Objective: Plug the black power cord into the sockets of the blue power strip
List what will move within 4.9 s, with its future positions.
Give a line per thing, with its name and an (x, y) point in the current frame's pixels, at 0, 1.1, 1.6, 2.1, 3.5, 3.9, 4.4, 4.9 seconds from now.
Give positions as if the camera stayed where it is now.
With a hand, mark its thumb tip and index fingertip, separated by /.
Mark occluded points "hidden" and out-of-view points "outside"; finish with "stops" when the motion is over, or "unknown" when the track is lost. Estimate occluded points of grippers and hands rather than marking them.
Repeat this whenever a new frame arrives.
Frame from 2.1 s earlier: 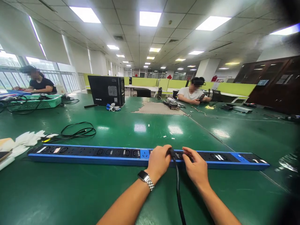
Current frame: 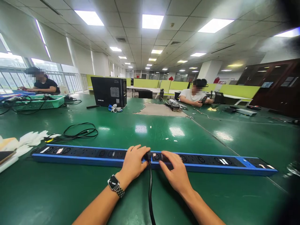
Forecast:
black power cord with plug: (151, 179) (128, 177) (117, 181) (181, 181) (154, 180) (181, 180) (187, 181) (134, 177)
left hand: (148, 162)/(151, 148) (116, 161)/(119, 145) (119, 160)/(124, 148) (176, 158)/(176, 152) (139, 164)/(140, 149) (171, 157)/(175, 150) (177, 161)/(178, 150) (108, 163)/(106, 149)
right hand: (161, 161)/(161, 153) (121, 151)/(122, 152) (123, 165)/(123, 148) (196, 159)/(195, 155) (148, 163)/(145, 148) (191, 169)/(189, 160) (178, 164)/(175, 148) (127, 153)/(126, 148)

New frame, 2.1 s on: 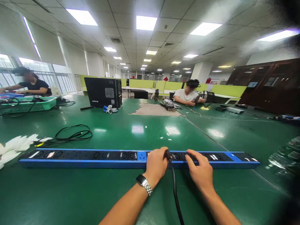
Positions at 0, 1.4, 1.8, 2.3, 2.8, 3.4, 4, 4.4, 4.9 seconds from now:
black power cord with plug: (174, 178) (148, 179) (174, 178) (180, 178) (128, 177) (110, 193) (176, 188) (184, 179) (149, 178)
left hand: (169, 157)/(169, 151) (133, 165)/(134, 149) (165, 156)/(168, 149) (170, 160)/(171, 149) (102, 165)/(100, 151) (113, 157)/(116, 151) (171, 156)/(171, 150) (145, 189)/(149, 162) (143, 160)/(149, 151)
right hand: (188, 156)/(187, 153) (142, 163)/(139, 148) (183, 167)/(182, 158) (171, 162)/(168, 147) (121, 154)/(120, 149) (155, 166)/(156, 153) (184, 173)/(185, 161) (169, 153)/(168, 146) (153, 165)/(151, 150)

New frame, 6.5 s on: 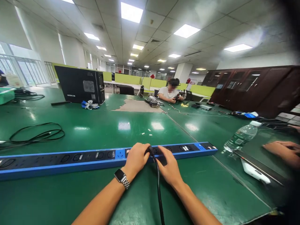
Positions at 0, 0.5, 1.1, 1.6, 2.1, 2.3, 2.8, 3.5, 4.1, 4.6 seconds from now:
black power cord with plug: (158, 176) (162, 167) (93, 185) (82, 190) (150, 178) (159, 177) (153, 172) (125, 177) (136, 174) (148, 171)
left hand: (147, 153)/(150, 147) (88, 166)/(87, 149) (77, 167)/(80, 152) (86, 161)/(91, 151) (147, 151)/(149, 145) (148, 153)/(151, 146) (99, 158)/(98, 148) (110, 163)/(112, 147) (137, 150)/(138, 142) (137, 157)/(136, 139)
right hand: (155, 158)/(157, 147) (144, 147)/(146, 141) (83, 157)/(88, 150) (112, 159)/(112, 146) (159, 147)/(156, 143) (149, 156)/(148, 143) (143, 151)/(143, 145) (118, 152)/(120, 153) (159, 155)/(158, 149) (145, 149)/(143, 142)

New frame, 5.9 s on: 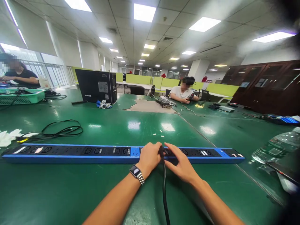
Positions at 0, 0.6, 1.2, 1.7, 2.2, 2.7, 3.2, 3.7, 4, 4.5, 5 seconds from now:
black power cord with plug: (165, 176) (175, 176) (167, 173) (169, 177) (173, 175) (161, 176) (173, 178) (174, 169) (115, 175) (108, 179) (110, 177)
left hand: (161, 152)/(162, 147) (164, 153)/(167, 149) (161, 153)/(163, 148) (162, 154)/(167, 149) (161, 151)/(164, 150) (160, 150)/(163, 148) (162, 153)/(165, 148) (101, 160)/(98, 144) (102, 162)/(99, 146) stops
right hand: (165, 160)/(164, 144) (164, 160)/(166, 146) (167, 160)/(167, 149) (165, 160)/(165, 148) (168, 158)/(168, 149) (170, 157)/(169, 149) (170, 157)/(169, 149) (156, 146)/(156, 141) (104, 149)/(109, 147) (102, 150)/(108, 149) (105, 147)/(109, 145)

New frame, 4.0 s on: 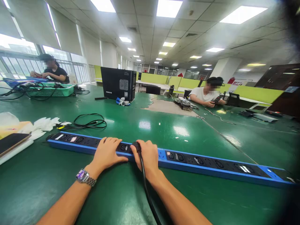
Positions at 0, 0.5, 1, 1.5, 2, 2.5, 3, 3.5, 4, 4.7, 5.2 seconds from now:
black power cord with plug: (143, 174) (136, 176) (138, 174) (129, 177) (153, 178) (160, 179) (167, 175) (139, 175) (133, 176) (128, 179) (159, 180)
left hand: (128, 157)/(124, 142) (127, 157)/(124, 141) (127, 157)/(125, 141) (128, 154)/(130, 140) (158, 153)/(157, 144) (164, 155)/(164, 148) (130, 158)/(128, 142) (128, 154)/(133, 139) (126, 152)/(132, 138) (128, 153)/(133, 139) (160, 153)/(162, 146)
right hand: (132, 145)/(135, 143) (130, 146)/(134, 145) (132, 143)/(136, 142) (130, 151)/(130, 144) (186, 164)/(187, 157) (184, 166)/(183, 160) (161, 151)/(159, 143) (131, 147)/(132, 146) (130, 147)/(130, 147) (137, 153)/(135, 143) (180, 159)/(176, 156)

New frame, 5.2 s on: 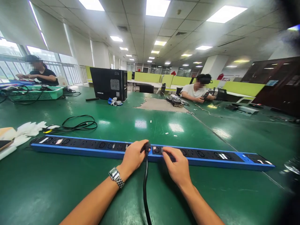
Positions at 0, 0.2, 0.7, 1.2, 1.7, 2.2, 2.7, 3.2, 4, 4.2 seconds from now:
black power cord with plug: (146, 174) (150, 176) (152, 169) (119, 174) (137, 174) (150, 175) (124, 171) (118, 172) (188, 178) (188, 174)
left hand: (147, 149)/(149, 142) (149, 152)/(152, 144) (117, 156)/(115, 140) (116, 154)/(117, 139) (141, 149)/(142, 141) (136, 156)/(134, 135) (111, 156)/(111, 140) (118, 152)/(120, 141) (177, 155)/(177, 146) (148, 157)/(145, 140)
right hand: (164, 153)/(162, 150) (162, 153)/(161, 150) (140, 145)/(141, 139) (116, 147)/(117, 145) (171, 158)/(170, 153) (149, 154)/(149, 141) (117, 147)/(118, 142) (142, 156)/(142, 141) (181, 157)/(180, 145) (175, 153)/(173, 146)

